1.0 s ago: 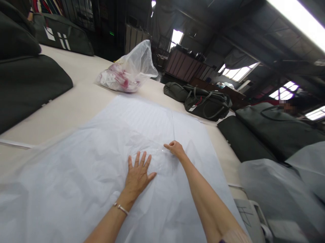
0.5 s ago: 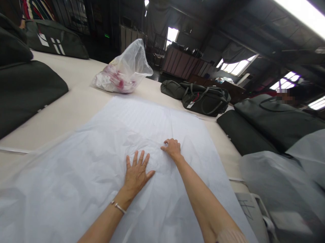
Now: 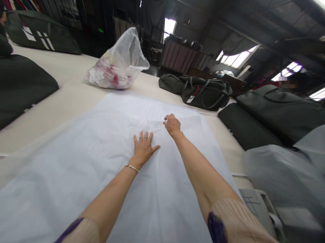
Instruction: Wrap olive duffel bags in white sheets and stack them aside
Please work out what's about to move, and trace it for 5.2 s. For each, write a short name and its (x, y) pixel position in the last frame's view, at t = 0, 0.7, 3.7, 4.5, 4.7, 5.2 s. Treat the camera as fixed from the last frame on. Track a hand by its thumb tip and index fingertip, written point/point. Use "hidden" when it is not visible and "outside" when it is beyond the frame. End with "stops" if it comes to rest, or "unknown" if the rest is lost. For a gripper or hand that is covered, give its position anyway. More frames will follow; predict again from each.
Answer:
white translucent wrapping sheet: (124, 177) outside (137, 207) (114, 222) (122, 216) outside
left hand: (158, 145)/(151, 133) outside unknown
right hand: (163, 123)/(164, 119) outside outside outside outside outside

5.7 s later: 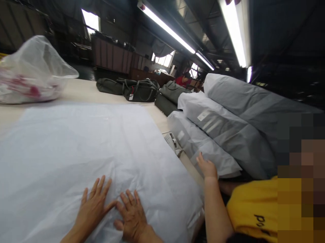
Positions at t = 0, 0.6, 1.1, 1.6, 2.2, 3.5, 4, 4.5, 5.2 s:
white translucent wrapping sheet: (84, 177) (93, 194) (101, 195) (102, 191) (98, 192) (92, 195) (86, 184) stops
left hand: (111, 201)/(109, 182) (99, 212)/(104, 210) (112, 198)/(107, 189) unknown
right hand: (115, 226)/(114, 204) (120, 222)/(114, 205) (120, 221)/(115, 205) (122, 218)/(115, 206) (121, 224)/(115, 207) (110, 154)/(110, 151) (181, 168)/(180, 168) unknown

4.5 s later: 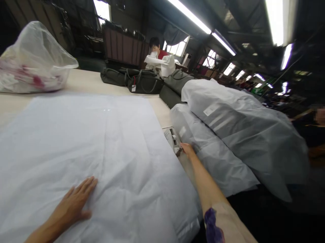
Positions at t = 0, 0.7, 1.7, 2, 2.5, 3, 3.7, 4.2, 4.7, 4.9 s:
white translucent wrapping sheet: (86, 172) (86, 172) (84, 184) (78, 183) (88, 164) (72, 178) (73, 183) (58, 193) (80, 190) (80, 192)
left hand: (81, 210)/(95, 182) (82, 218)/(97, 183) (93, 221)/(100, 182) (99, 212)/(100, 179) (100, 172)/(95, 157) (76, 214)/(79, 194) outside/(90, 242) outside outside outside

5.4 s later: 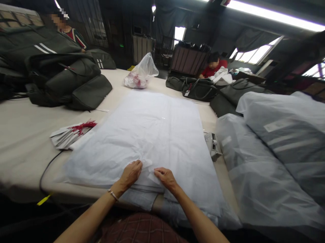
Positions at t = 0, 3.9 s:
left hand: (139, 167)/(141, 168) (145, 193)/(152, 176)

